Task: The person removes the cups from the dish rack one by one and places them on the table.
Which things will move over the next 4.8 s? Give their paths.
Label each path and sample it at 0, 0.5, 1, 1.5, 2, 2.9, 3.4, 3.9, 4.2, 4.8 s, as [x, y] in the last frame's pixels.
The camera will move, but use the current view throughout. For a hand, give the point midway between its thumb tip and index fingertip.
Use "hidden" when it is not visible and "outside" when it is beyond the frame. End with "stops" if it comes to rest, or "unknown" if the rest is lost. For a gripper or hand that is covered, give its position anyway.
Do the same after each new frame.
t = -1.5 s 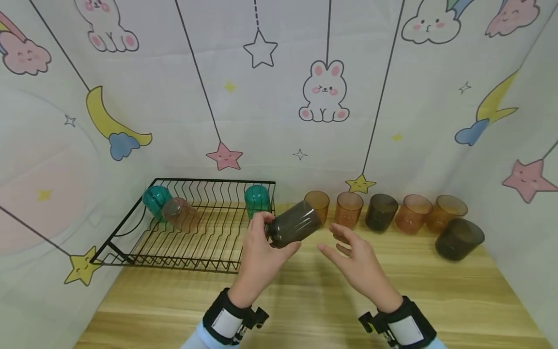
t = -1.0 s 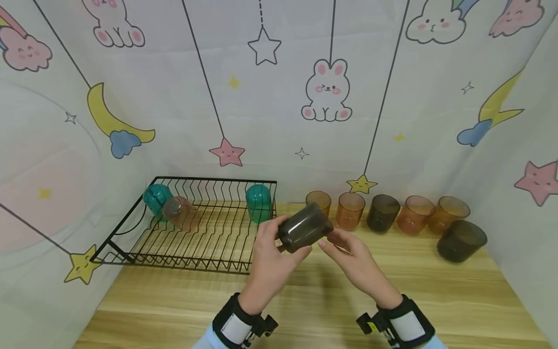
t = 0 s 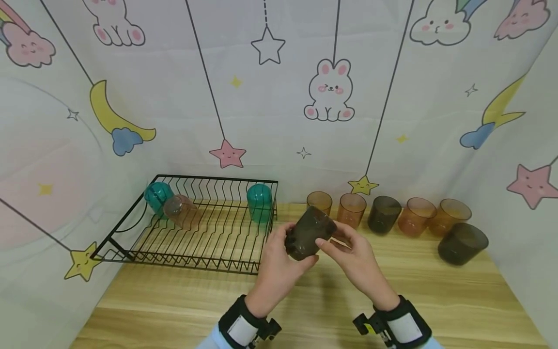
dark gray translucent cup: [310, 234] [311, 237] [312, 241] [316, 240] [349, 233] [417, 239] [421, 239] stops
left hand: [302, 238] [305, 242] [307, 244] [306, 244] [305, 247] [301, 247] [301, 247] [296, 245] [278, 227] [254, 192]
right hand: [317, 229] [314, 228] [312, 231] [316, 232] [349, 226] [416, 230] [420, 231] [423, 231] [425, 226] [360, 225]

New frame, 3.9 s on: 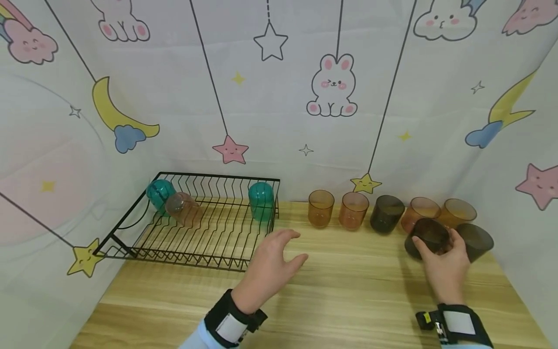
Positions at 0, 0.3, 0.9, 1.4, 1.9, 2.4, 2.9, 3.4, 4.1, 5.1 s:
teal translucent cup: [262, 201] [262, 201] [262, 201] [262, 201] [262, 201] [266, 206] [254, 213] [251, 214] [274, 205] [310, 230]
left hand: [298, 243] [280, 225] [256, 190] [260, 189] [269, 197] [261, 201] [251, 205] [243, 203] [264, 202] [298, 232]
right hand: [426, 230] [429, 225] [362, 224] [321, 242] [313, 255] [310, 260] [314, 257] [327, 243] [338, 234] [340, 233]

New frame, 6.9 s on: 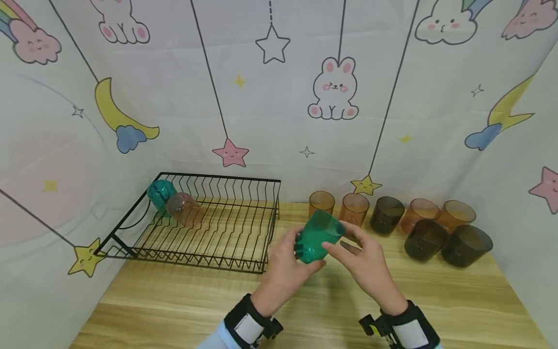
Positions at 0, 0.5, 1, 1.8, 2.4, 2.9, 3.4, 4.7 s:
teal translucent cup: [319, 237] [321, 239] [322, 242] [371, 232] [390, 237] stops
left hand: [311, 243] [314, 245] [315, 248] [309, 249] [310, 249] [313, 249] [292, 233] [198, 197]
right hand: [326, 231] [323, 233] [322, 235] [368, 228] [388, 231] [390, 232] [394, 228] [322, 256]

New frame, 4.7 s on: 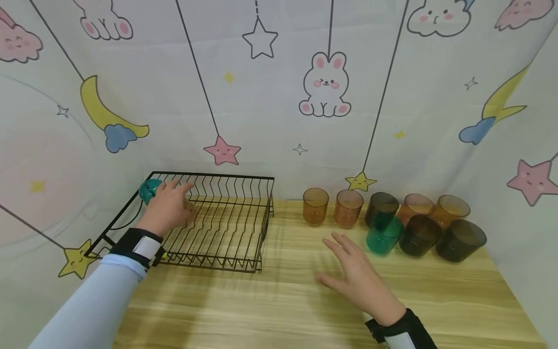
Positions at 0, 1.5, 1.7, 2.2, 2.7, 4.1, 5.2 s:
pink translucent cup: [180, 209] [188, 209] [202, 198] [232, 192] [267, 212] [307, 235] [315, 240]
left hand: [190, 197] [194, 208] [205, 201] [226, 195] [258, 216] [298, 239] [309, 247]
right hand: [314, 255] [315, 253] [319, 247] [327, 239] [328, 238] [325, 234] [320, 234]

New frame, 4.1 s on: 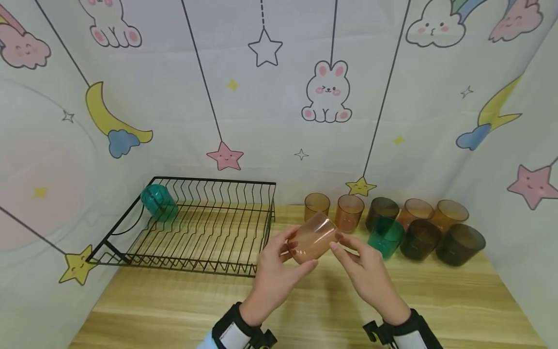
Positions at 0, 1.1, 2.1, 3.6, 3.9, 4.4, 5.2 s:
pink translucent cup: [312, 238] [319, 244] [318, 248] [349, 234] stops
left hand: [302, 242] [312, 251] [311, 254] [306, 257] [307, 259] [309, 261] [262, 222]
right hand: [329, 237] [324, 238] [318, 239] [346, 230] [348, 230] [349, 229] [355, 225]

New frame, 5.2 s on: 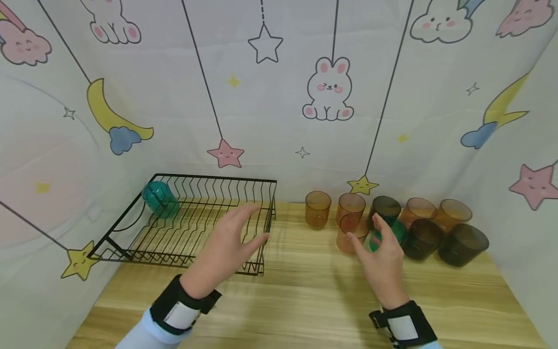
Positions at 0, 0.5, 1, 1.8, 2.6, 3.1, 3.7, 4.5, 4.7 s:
teal translucent cup: [160, 200] [160, 200] [160, 200] [169, 199] [169, 202] [170, 207] [211, 186] [273, 226] [287, 226]
left hand: [260, 220] [202, 192] [170, 187] [168, 188] [164, 195] [168, 199] [205, 182] [259, 225] [270, 227]
right hand: [355, 224] [327, 242] [320, 257] [320, 262] [319, 261] [323, 255] [324, 248] stops

